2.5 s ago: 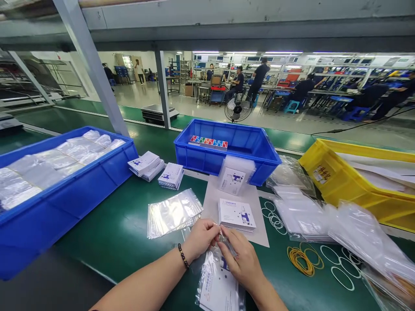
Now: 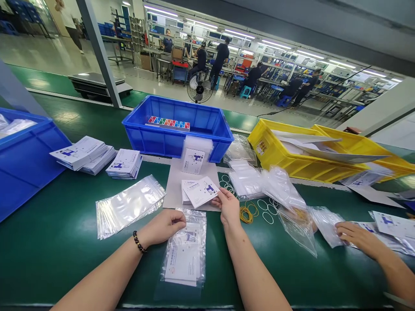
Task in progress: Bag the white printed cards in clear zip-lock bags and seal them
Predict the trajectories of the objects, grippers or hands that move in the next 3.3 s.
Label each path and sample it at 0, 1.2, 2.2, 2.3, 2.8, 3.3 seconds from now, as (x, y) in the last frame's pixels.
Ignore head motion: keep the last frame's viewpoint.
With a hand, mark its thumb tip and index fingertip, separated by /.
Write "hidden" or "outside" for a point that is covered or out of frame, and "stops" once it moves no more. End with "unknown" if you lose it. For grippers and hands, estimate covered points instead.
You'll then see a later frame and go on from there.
white printed card: (201, 191) (187, 249) (187, 251) stops
left hand: (187, 222)/(185, 230) (188, 217)/(189, 224) (188, 214)/(185, 220) (182, 208)/(183, 208) (151, 199)/(155, 202) (150, 201)/(153, 196)
right hand: (217, 189)/(220, 189) (198, 223)/(195, 224) (189, 217)/(190, 223) (190, 216)/(189, 220) (194, 210)/(192, 208) (194, 211)/(190, 211)

